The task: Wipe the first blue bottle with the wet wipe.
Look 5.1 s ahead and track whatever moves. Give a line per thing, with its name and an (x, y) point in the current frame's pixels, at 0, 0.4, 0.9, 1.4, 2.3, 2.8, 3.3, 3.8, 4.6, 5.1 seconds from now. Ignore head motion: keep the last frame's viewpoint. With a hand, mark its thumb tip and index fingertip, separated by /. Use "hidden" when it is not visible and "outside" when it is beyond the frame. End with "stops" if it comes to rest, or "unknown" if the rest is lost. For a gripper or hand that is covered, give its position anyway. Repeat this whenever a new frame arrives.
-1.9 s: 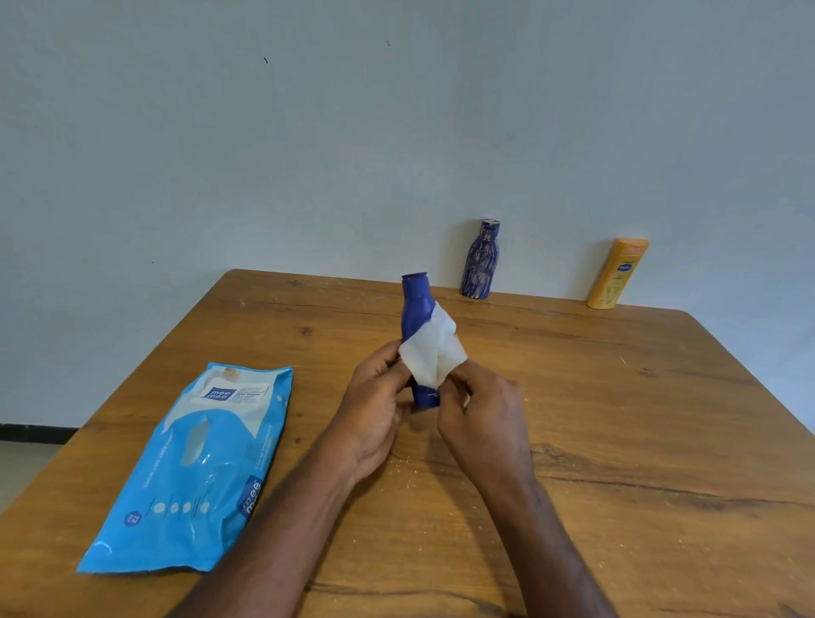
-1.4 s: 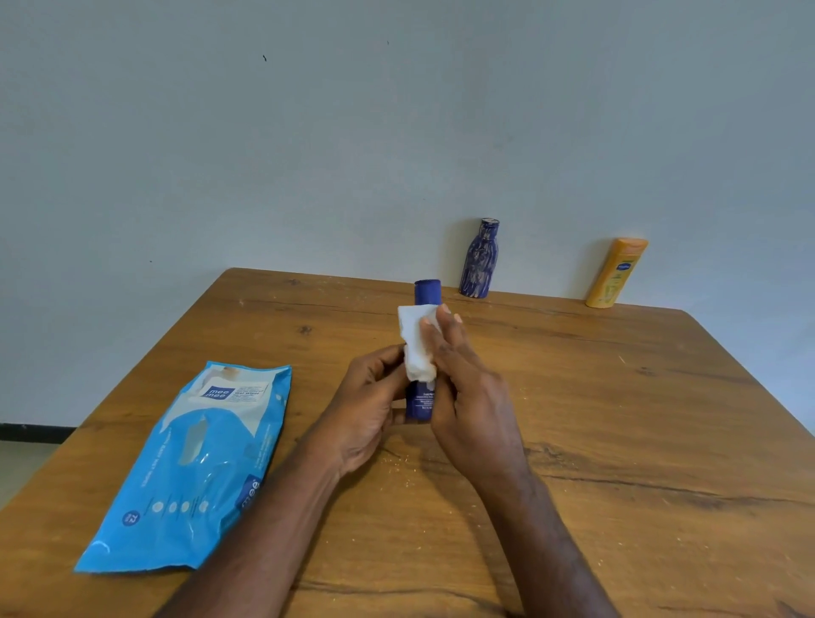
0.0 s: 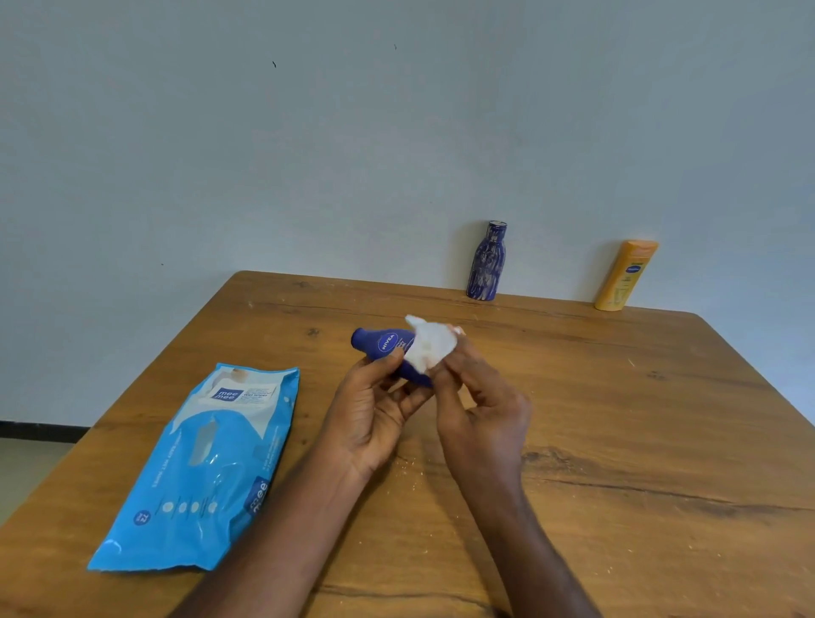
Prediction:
blue Nivea lotion bottle: (397, 352) (382, 337) (388, 342) (397, 340) (396, 341) (392, 338) (453, 374) (442, 375) (461, 400) (416, 331)
white wet wipe: (430, 344) (411, 354) (427, 348) (457, 347) (424, 349) (424, 361) (461, 339) (448, 345) (477, 334) (421, 355)
left hand: (409, 356)/(418, 343) (385, 345)/(402, 341) (396, 350)/(410, 341) (389, 343)/(404, 332) (400, 348)/(410, 339) (406, 347)/(393, 313) (453, 389)/(450, 320) (435, 391)/(443, 348) (460, 395)/(465, 352) (407, 350)/(408, 328)
right hand: (438, 371)/(440, 341) (424, 382)/(421, 349) (432, 372)/(424, 357) (468, 354)/(466, 331) (446, 364)/(443, 316) (445, 369)/(452, 340) (481, 344)/(491, 318) (464, 347)/(472, 315) (495, 342)/(506, 316) (435, 369)/(433, 350)

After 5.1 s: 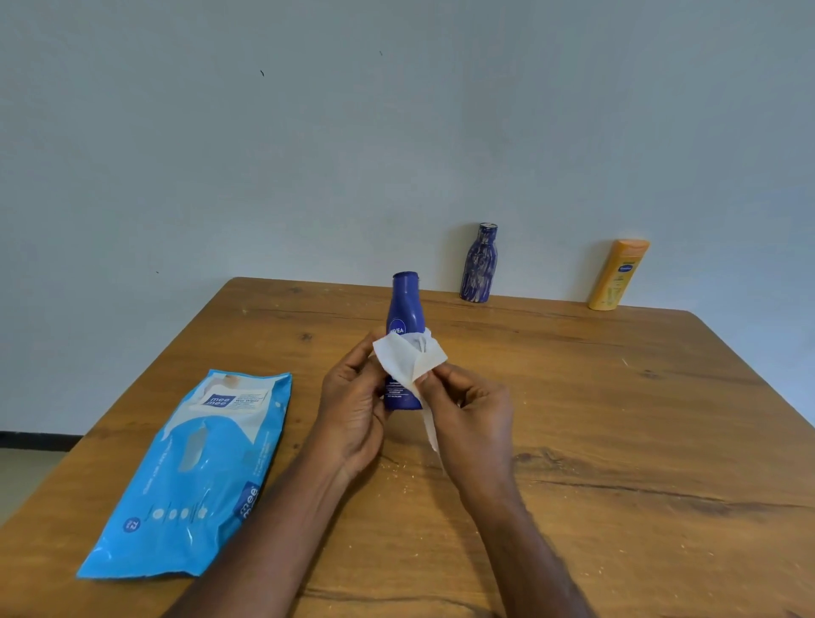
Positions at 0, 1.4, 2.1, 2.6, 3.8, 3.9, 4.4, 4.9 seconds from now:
blue Nivea lotion bottle: (405, 334) (376, 334) (345, 285) (320, 260) stops
white wet wipe: (409, 358) (421, 367) (392, 315) (392, 311) (405, 328) (413, 321) (482, 319) (528, 302)
left hand: (396, 353)/(398, 331) (365, 337)/(381, 329) (371, 292)/(340, 272) (349, 266)/(310, 252) (341, 276)/(290, 252) (343, 261)/(309, 256) (472, 301)/(474, 301) (497, 284)/(510, 276)
right hand: (423, 372)/(421, 352) (440, 379)/(424, 364) (411, 314)/(397, 304) (405, 293)/(410, 272) (405, 324)/(407, 305) (414, 309)/(410, 299) (500, 299)/(495, 294) (562, 302)/(545, 287)

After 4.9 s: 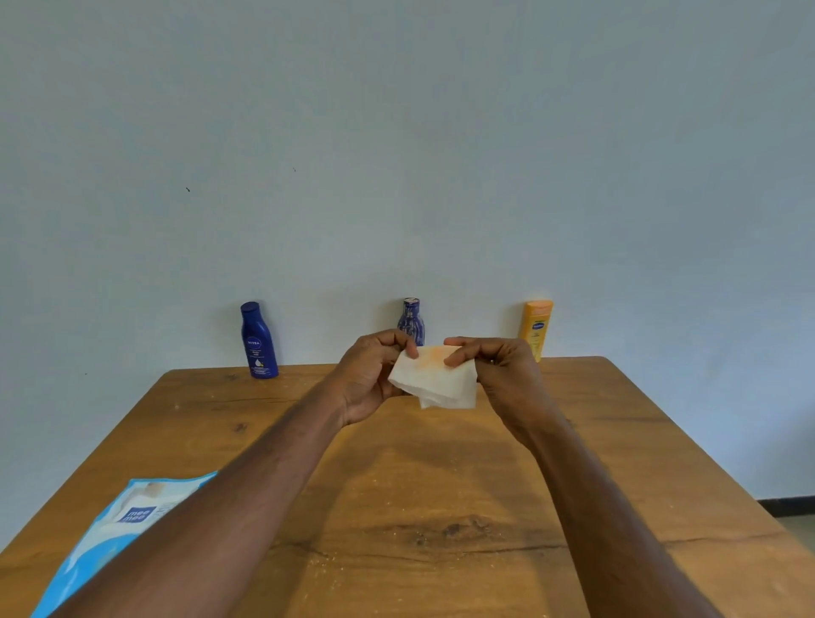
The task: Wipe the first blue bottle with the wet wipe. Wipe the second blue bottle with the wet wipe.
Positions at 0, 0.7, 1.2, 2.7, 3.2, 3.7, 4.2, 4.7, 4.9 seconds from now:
unlabelled blue bottle: (411, 326) (411, 326) (416, 335) (352, 477) (349, 469) (337, 458) stops
white wet wipe: (436, 377) (444, 396) (452, 373) (359, 423) (350, 424) (332, 441) (319, 450) (331, 429) (329, 433)
left hand: (410, 362)/(418, 355) (411, 354)/(384, 334) (418, 343)/(404, 333) (347, 448)/(381, 442) (339, 444)/(372, 438) (324, 439)/(360, 438) (319, 443)/(352, 443) (322, 444)/(355, 438) (322, 440)/(355, 437)
right hand: (468, 372)/(445, 364) (458, 386)/(461, 370) (464, 365)/(471, 356) (363, 460)/(353, 428) (364, 459)/(352, 422) (352, 472)/(338, 433) (332, 485)/(317, 447) (342, 467)/(333, 425) (349, 462)/(337, 423)

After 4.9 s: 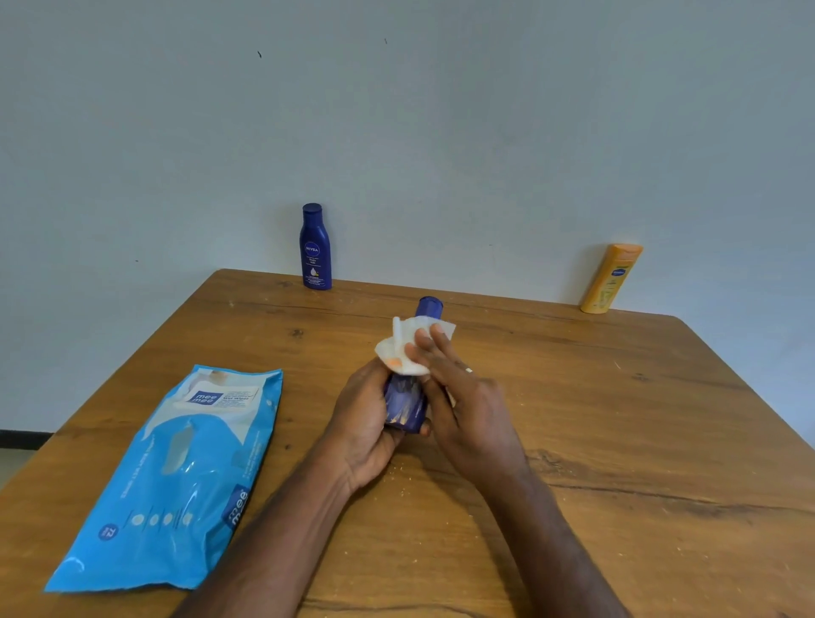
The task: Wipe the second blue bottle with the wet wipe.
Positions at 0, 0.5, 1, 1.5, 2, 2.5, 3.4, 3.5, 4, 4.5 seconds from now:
unlabelled blue bottle: (413, 371) (407, 366) (384, 347) (379, 348) (373, 344) (399, 347) (441, 363) (438, 366) (439, 378) (423, 371)
white wet wipe: (409, 345) (414, 347) (381, 377) (384, 375) (385, 378) (402, 364) (487, 347) (486, 349) (495, 324) (469, 340)
left hand: (401, 351)/(434, 353) (387, 348)/(422, 354) (366, 342)/(409, 349) (378, 349)/(399, 350) (366, 342)/(392, 342) (393, 349)/(412, 341) (444, 384)/(432, 330) (447, 390)/(424, 331) (459, 413)/(434, 350) (452, 402)/(432, 342)
right hand: (427, 378)/(418, 336) (443, 375)/(437, 331) (405, 406)/(386, 370) (398, 407)/(379, 370) (414, 405)/(396, 368) (418, 399)/(410, 354) (499, 343)/(474, 328) (498, 347)/(473, 331) (509, 337)/(483, 339) (492, 344)/(468, 343)

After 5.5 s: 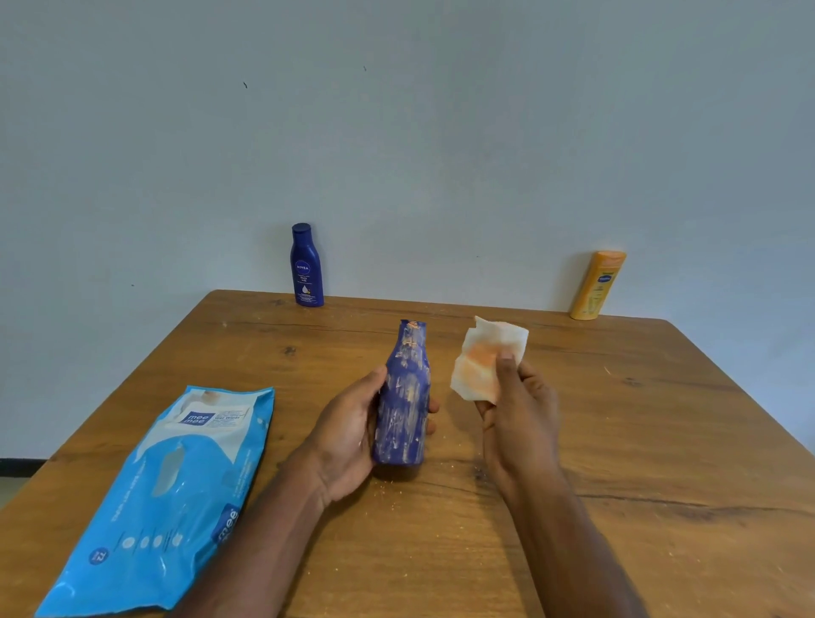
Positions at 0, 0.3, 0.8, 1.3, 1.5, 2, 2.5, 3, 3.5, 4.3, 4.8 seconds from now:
unlabelled blue bottle: (404, 396) (410, 412) (417, 404) (410, 406) (397, 396) (403, 397) (404, 393) (400, 389) (374, 376) (368, 373) (363, 370)
white wet wipe: (486, 359) (428, 341) (437, 342) (427, 341) (393, 358) (410, 347) (419, 342) (413, 351) (390, 373) (393, 378) (363, 400)
left hand: (381, 367)/(420, 378) (411, 379)/(445, 381) (410, 372)/(440, 367) (407, 373)/(441, 372) (395, 369)/(428, 370) (392, 371)/(428, 370) (386, 366)/(425, 372) (386, 361)/(415, 363) (352, 355)/(385, 357) (347, 354)/(376, 351) (355, 356)/(367, 351)
right hand: (504, 352)/(487, 343) (428, 369)/(430, 327) (447, 361)/(443, 329) (431, 374)/(434, 334) (403, 388)/(400, 347) (416, 379)/(418, 335) (429, 370)/(429, 332) (430, 371)/(413, 350) (407, 390)/(380, 384) (406, 388)/(383, 384) (388, 420)/(370, 382)

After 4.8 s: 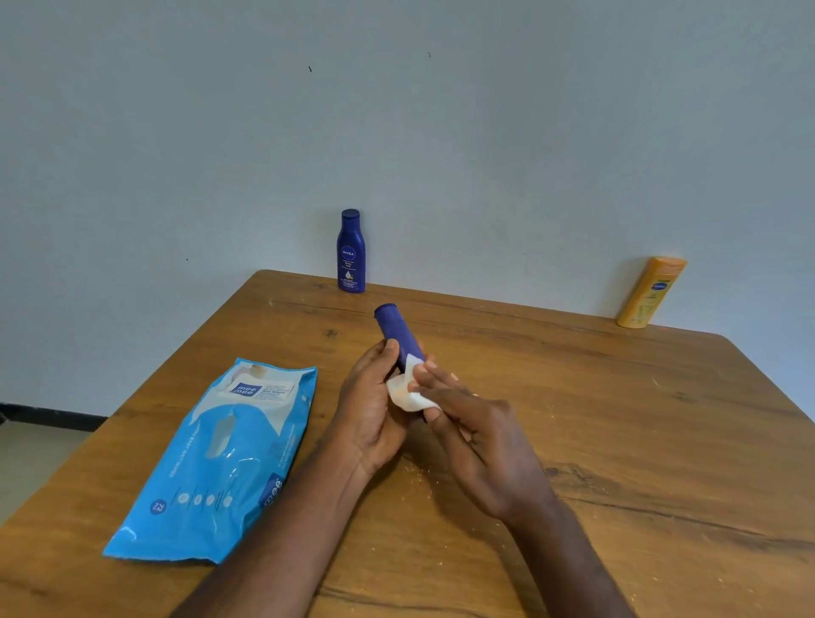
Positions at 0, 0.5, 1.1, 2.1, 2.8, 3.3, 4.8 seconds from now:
unlabelled blue bottle: (406, 358) (431, 377) (416, 367) (386, 343) (379, 344) (418, 361) (429, 368)
white wet wipe: (409, 387) (437, 362) (459, 378) (417, 354) (410, 357) (478, 345) (456, 373)
left hand: (401, 344)/(410, 340) (431, 359)/(437, 349) (400, 347)/(408, 342) (372, 336)/(404, 339) (373, 336)/(404, 340) (394, 338)/(412, 324) (432, 351)/(442, 342)
right hand: (432, 409)/(416, 370) (447, 379)/(441, 341) (477, 377)/(445, 382) (425, 400)/(425, 344) (421, 399)/(421, 342) (483, 373)/(466, 356) (468, 376)/(435, 368)

